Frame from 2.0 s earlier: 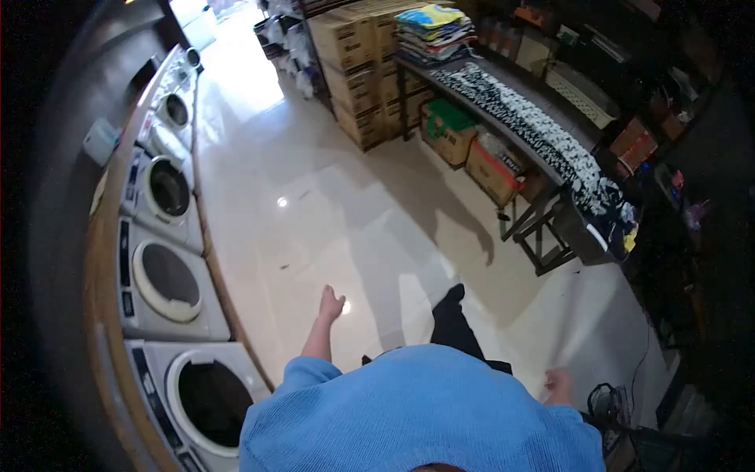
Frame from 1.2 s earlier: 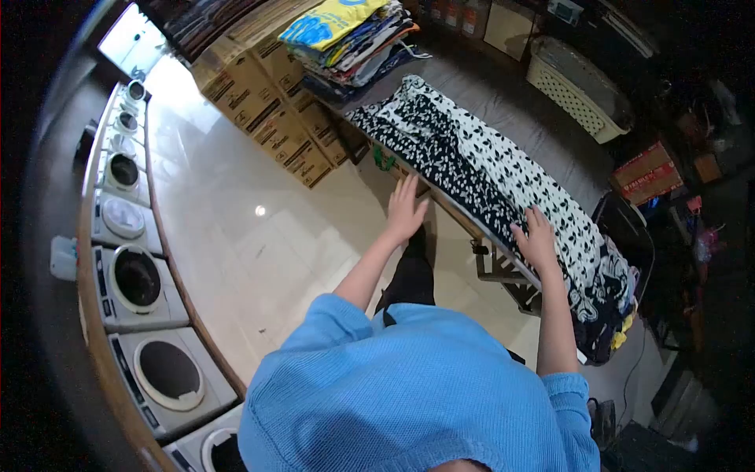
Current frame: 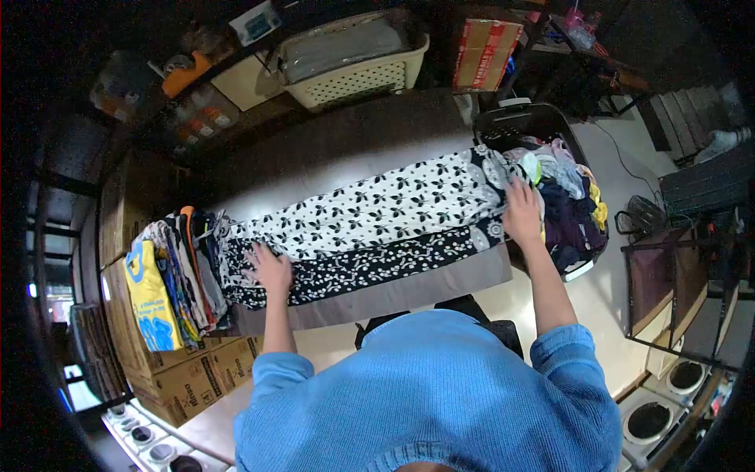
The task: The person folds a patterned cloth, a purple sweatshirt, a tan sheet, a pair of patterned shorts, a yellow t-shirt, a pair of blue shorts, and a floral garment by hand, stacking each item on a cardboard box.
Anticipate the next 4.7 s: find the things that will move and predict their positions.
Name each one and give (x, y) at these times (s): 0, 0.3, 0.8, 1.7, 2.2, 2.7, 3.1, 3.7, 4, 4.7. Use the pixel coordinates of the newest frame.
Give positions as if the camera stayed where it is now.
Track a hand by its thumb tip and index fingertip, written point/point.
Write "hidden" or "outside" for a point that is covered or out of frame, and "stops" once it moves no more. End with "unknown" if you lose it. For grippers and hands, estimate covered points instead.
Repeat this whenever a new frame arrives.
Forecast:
black and white patterned cloth: (372, 227) (395, 222) (391, 229) (316, 260) (321, 258) (313, 255) (303, 257) (301, 258) (280, 258) (266, 265)
left hand: (282, 256)/(263, 243) (364, 254)/(339, 235) (421, 241)/(392, 223) (376, 262)/(391, 242) (385, 267)/(395, 260) (310, 279)/(299, 274) (306, 220)/(293, 213) (302, 247)/(293, 228) (304, 281)/(303, 262) (263, 300)/(276, 287)
right hand: (508, 211)/(509, 185) (531, 193)/(530, 187) (499, 174)/(491, 146) (322, 198)/(334, 191) (393, 188)/(399, 186) (387, 246)/(376, 221) (385, 246)/(376, 217) (406, 233)/(429, 214) (273, 222)/(283, 204) (280, 230)/(288, 211)

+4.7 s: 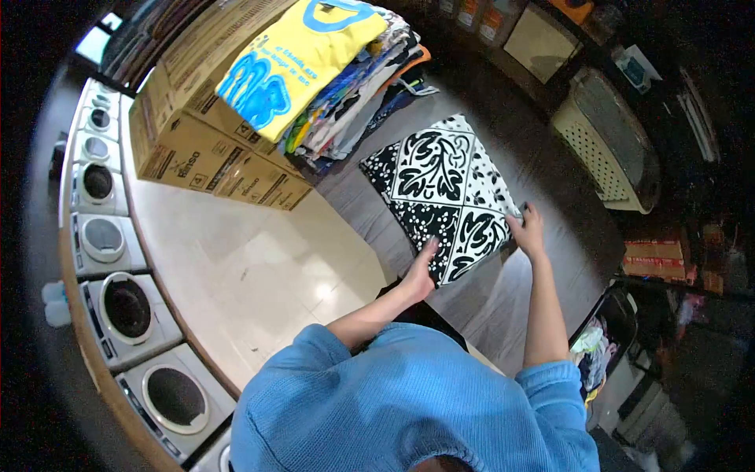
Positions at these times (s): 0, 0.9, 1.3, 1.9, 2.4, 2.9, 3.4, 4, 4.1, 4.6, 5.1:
black and white patterned cloth: (442, 198) (428, 229) (373, 160) (283, 57) (275, 48) (306, 60) (306, 59) (309, 51) (309, 54) (319, 43) (319, 43)
left hand: (431, 239)/(446, 238) (410, 210)/(443, 214) (351, 138)/(388, 148) (231, 22)/(257, 34) (244, 44)/(237, 17) (280, 78)/(272, 36) (290, 83)/(283, 43) (291, 82)/(282, 38) (292, 81)/(281, 37) (491, 299)/(495, 245) (490, 307)/(500, 247)
right hand: (508, 216)/(522, 210) (380, 308)/(391, 270) (432, 202)/(426, 179) (283, 76)/(299, 76) (288, 40)/(311, 37) outside (326, 10)/outside (458, 192)/(479, 177) (467, 248)/(486, 236) (545, 319)/(564, 304) (555, 368)/(563, 366)

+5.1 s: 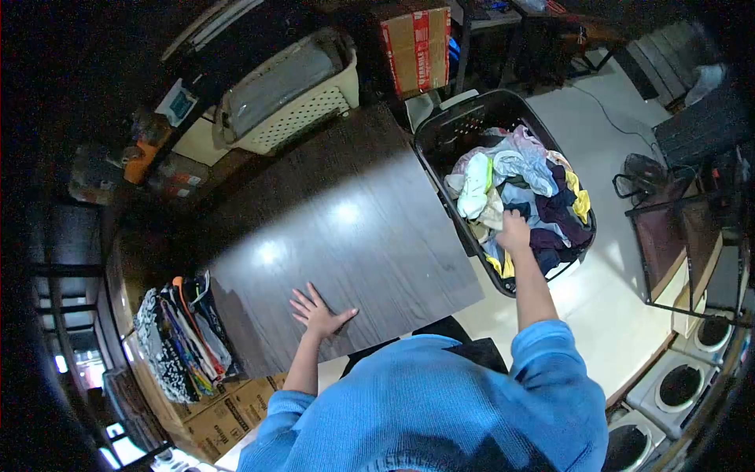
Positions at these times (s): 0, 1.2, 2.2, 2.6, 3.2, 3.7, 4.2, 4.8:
purple sweatshirt: (557, 222) (536, 218) (430, 245) (433, 243) (177, 275) (237, 281) (289, 320) (148, 324)
left hand: (356, 314)/(305, 286) (367, 291)/(346, 270) (339, 285)/(326, 276) (329, 234)/(346, 234) (53, 260)/(52, 244) (188, 342)/(187, 335) (218, 364)/(224, 357) (63, 281)/(55, 272)
right hand: (502, 232)/(506, 219) (581, 194)/(586, 211) (531, 204)/(543, 190) (471, 222)/(480, 221) outside (319, 250)/(331, 245) (278, 316)/(256, 307) (142, 350)/(138, 327)

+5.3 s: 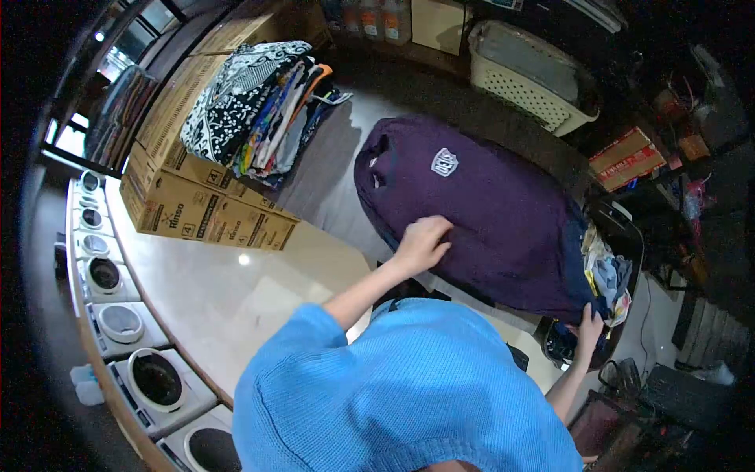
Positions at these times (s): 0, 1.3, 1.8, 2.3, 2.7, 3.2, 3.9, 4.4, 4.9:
purple sweatshirt: (478, 212) (475, 200) (423, 138) (435, 181) (429, 179) (427, 183) (418, 156) (432, 215) outside
left hand: (448, 245)/(450, 226) (272, 121)/(290, 125) outside (350, 194)/(320, 180) (332, 169)/(327, 179) (287, 209)/(269, 213) (285, 116)/(298, 113) (321, 88)/(325, 100) unknown
right hand: (589, 303)/(585, 306) (687, 300)/(691, 287) (652, 194)/(651, 187) (529, 260)/(553, 259) (550, 249)/(555, 254) (576, 259)/(580, 264) (635, 215)/(645, 200) (672, 234)/(675, 225) (726, 133)/(722, 127)

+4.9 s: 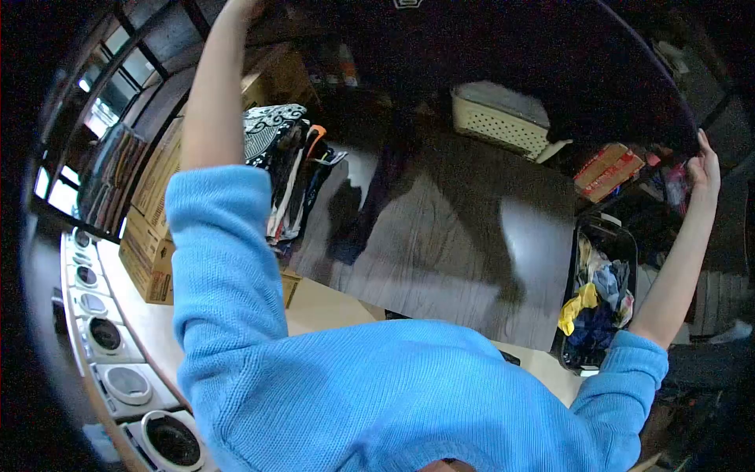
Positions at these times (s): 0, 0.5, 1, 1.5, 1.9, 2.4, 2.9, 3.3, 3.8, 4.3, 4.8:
purple sweatshirt: (472, 53) (433, 204) (437, 238) (450, 229) (464, 232) (466, 226) (455, 187) (447, 254) (443, 257) (423, 241) (409, 234)
left hand: outside (284, 185)/(293, 195) (309, 272)/(305, 270) (324, 184)/(345, 179) (367, 206)/(361, 213) (347, 142)/(347, 152) (330, 123)/(311, 129) (340, 239)/(326, 246) (325, 246)/(318, 250) (364, 259)/(344, 242) (364, 259)/(341, 242)
right hand: (697, 131)/(693, 124) (617, 281)/(616, 270) (558, 336)/(562, 321) (581, 286)/(575, 279) (589, 290)/(585, 288) (637, 222)/(630, 222) (622, 231)/(621, 237) (559, 293)/(569, 291) (559, 312)/(568, 300) (470, 168)/(464, 157) (498, 97)/(500, 88)

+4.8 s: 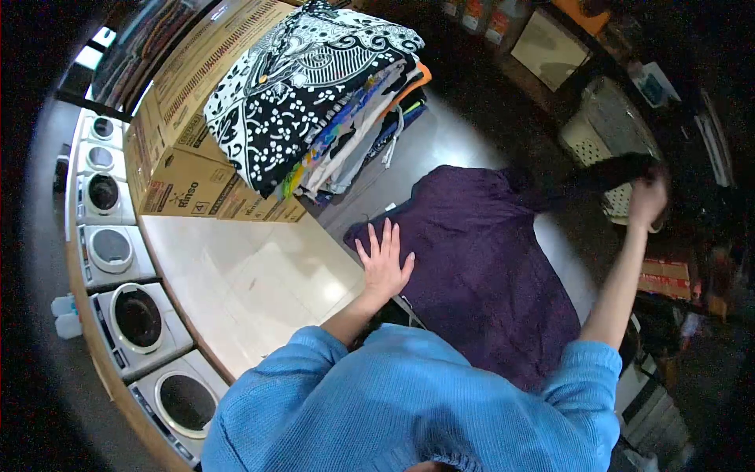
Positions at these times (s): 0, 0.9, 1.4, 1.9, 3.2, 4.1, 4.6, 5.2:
purple sweatshirt: (478, 265) (504, 311) (491, 293) (482, 274) (488, 308) (486, 313) (483, 294) (480, 284)
left hand: (412, 256)/(394, 226) (373, 242)/(376, 229) (388, 224)/(383, 217) (428, 166)/(425, 155) (415, 212)/(397, 195) (449, 292)/(442, 282) (423, 178)/(414, 183) (441, 153)/(432, 150)
right hand: (643, 176)/(650, 167) (547, 402)/(551, 400) (565, 348)/(569, 345) (569, 338)/(579, 327) (541, 372)/(559, 360) (525, 367)/(547, 350) (548, 350)/(555, 345) (534, 339)/(558, 331)

